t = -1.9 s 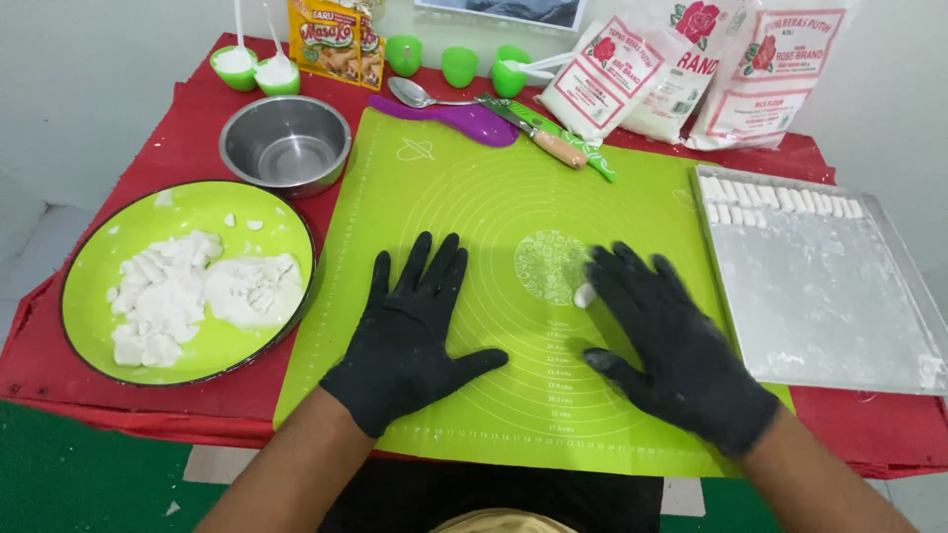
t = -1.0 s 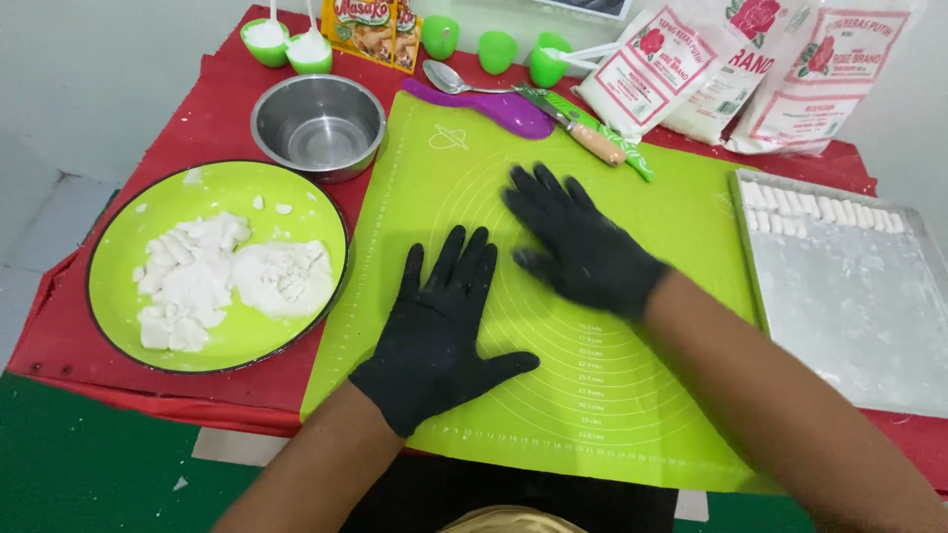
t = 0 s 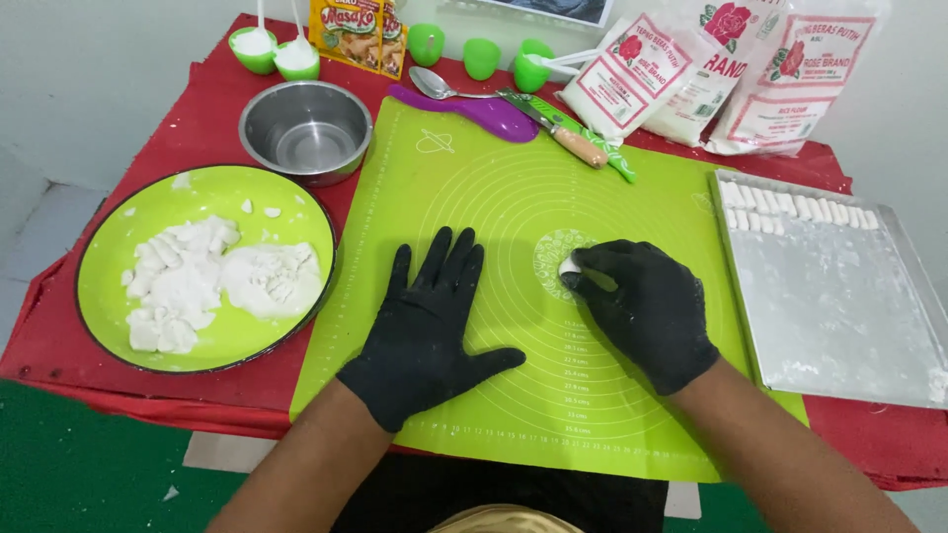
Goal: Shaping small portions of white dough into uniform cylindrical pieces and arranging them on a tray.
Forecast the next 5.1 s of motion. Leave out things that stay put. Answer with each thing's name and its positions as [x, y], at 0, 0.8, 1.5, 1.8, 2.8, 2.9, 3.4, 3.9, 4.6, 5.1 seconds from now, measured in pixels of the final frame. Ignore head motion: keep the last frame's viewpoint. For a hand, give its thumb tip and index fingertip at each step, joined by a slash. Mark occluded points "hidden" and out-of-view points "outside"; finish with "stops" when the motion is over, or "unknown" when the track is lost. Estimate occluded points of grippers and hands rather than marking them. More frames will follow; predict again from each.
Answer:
small white dough piece: [569, 268] [570, 268] [571, 268] [565, 268] [587, 255] [603, 246] hidden hidden hidden [591, 223]
left hand: [517, 357]/[479, 248] [517, 356]/[480, 248] [516, 356]/[480, 247] [516, 355]/[482, 249] [569, 281]/[567, 222] [598, 252]/[609, 214] [583, 246]/[586, 214] [575, 267]/[581, 238] [580, 260]/[583, 248] [576, 226]/[580, 204]
right hand: [570, 277]/[574, 257] [584, 275]/[569, 235] [566, 271]/[586, 252] [564, 279]/[562, 254] [575, 273]/[585, 242] [586, 268]/[608, 235] [577, 266]/[593, 245] [575, 281]/[582, 259] [584, 269]/[588, 247] [595, 245]/[599, 219]

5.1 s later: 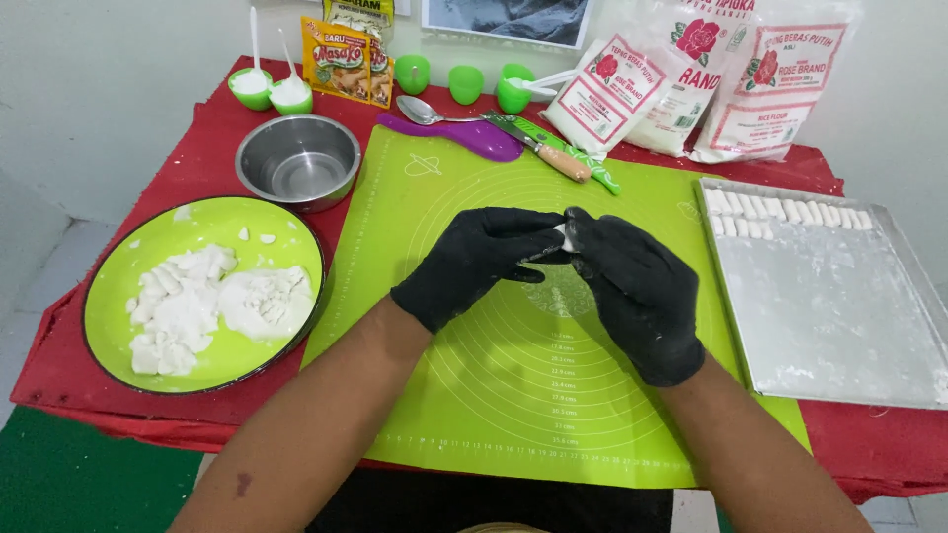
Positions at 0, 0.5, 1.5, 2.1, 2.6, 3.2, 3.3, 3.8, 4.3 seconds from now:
small white dough piece: [566, 237] [570, 240] [580, 247] [565, 253] [587, 258] [596, 250] [588, 254] [585, 236] [580, 253]
left hand: [553, 240]/[559, 219] [566, 251]/[569, 230] [570, 254]/[577, 228] [558, 255]/[563, 228] [569, 263]/[580, 246] [570, 261]/[583, 236] [574, 260]/[584, 234] [566, 247]/[575, 231] [565, 247]/[572, 228]
right hand: [570, 258]/[570, 233] [577, 266]/[577, 253] [570, 258]/[580, 222] [564, 272]/[574, 247] [563, 278]/[581, 247] [576, 261]/[587, 233] [575, 265]/[581, 230] [574, 250]/[580, 233] [567, 259]/[572, 235]

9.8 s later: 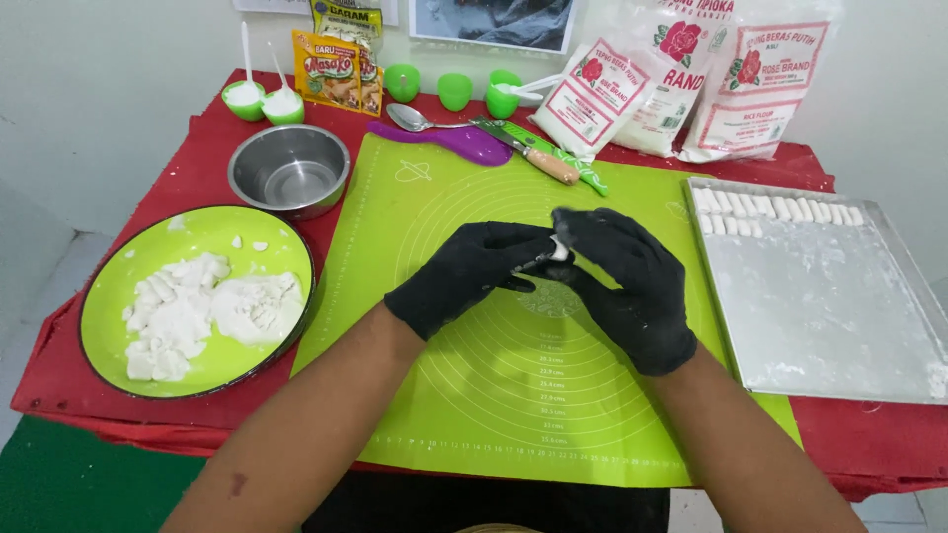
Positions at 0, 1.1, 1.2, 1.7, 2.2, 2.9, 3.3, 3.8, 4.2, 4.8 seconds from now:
small white dough piece: [558, 249] [541, 262] [541, 262] [533, 273] [538, 275] [531, 267] [531, 268] [532, 270] [531, 272] [563, 313]
left hand: [551, 248]/[557, 232] [512, 212]/[514, 198] [503, 219]/[509, 206] [493, 252]/[496, 219] [495, 254]/[496, 219] [496, 255]/[495, 220] [496, 255]/[495, 221] [496, 256]/[495, 220] [494, 259]/[494, 221] [493, 264]/[489, 211]
right hand: [545, 265]/[556, 233] [544, 268]/[531, 242] [558, 259]/[540, 231] [548, 285]/[525, 267] [543, 285]/[521, 264] [543, 280]/[522, 259] [542, 278]/[521, 258] [545, 279]/[520, 260] [541, 304]/[521, 254] [570, 352]/[563, 279]

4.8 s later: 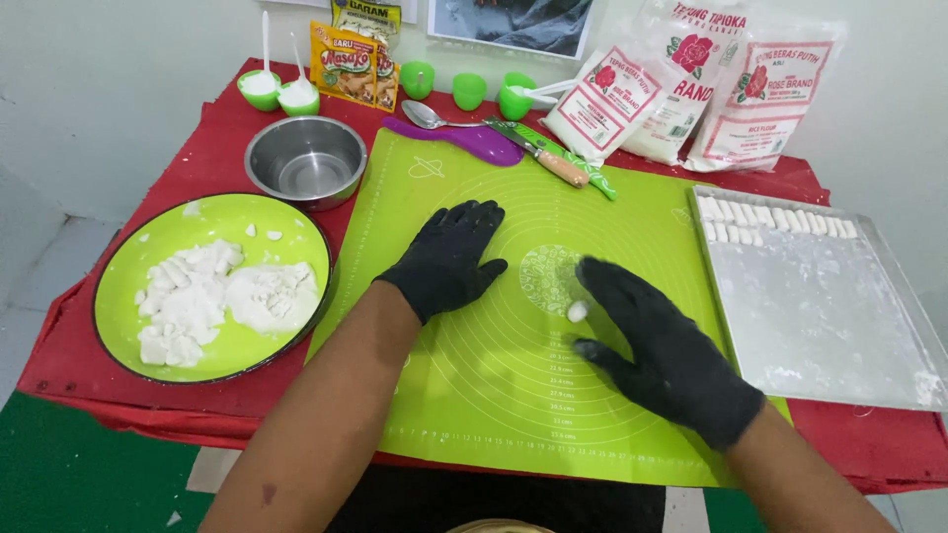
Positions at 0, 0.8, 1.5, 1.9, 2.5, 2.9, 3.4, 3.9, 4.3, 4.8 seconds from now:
small white dough piece: [578, 311] [564, 298] [552, 288] [535, 267] [513, 240] [538, 264] [574, 297] [570, 295] [567, 293] [562, 290]
left hand: [502, 263]/[499, 211] [456, 166]/[452, 136] [496, 270]/[481, 211] [492, 341]/[471, 214] [489, 341]/[461, 207] [495, 332]/[469, 216] [494, 329]/[468, 215] [494, 332]/[454, 210] stops
right hand: [582, 350]/[579, 278] [470, 208]/[452, 174] [577, 362]/[554, 305] [557, 359]/[544, 282] [459, 172]/[435, 129] [503, 296]/[495, 230] [591, 358]/[585, 286] [454, 236]/[448, 184] [454, 193]/[445, 140] [589, 373]/[571, 301]

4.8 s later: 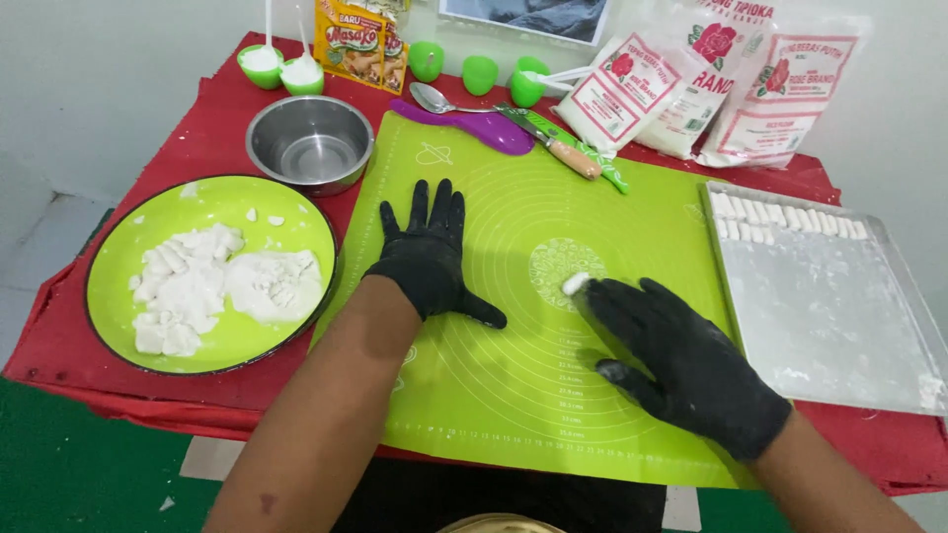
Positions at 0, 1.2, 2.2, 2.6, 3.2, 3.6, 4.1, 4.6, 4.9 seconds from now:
small white dough piece: [575, 283] hidden hidden [527, 238] [579, 296] [539, 254] [501, 213] [539, 262] [574, 300]
right hand: [600, 368]/[583, 294] [485, 257]/[473, 195] [486, 258]/[482, 198] [444, 154]/[433, 97] [597, 386]/[586, 303] [524, 322]/[511, 252] [447, 154]/[423, 110] [549, 353]/[537, 272] [611, 396]/[604, 322]

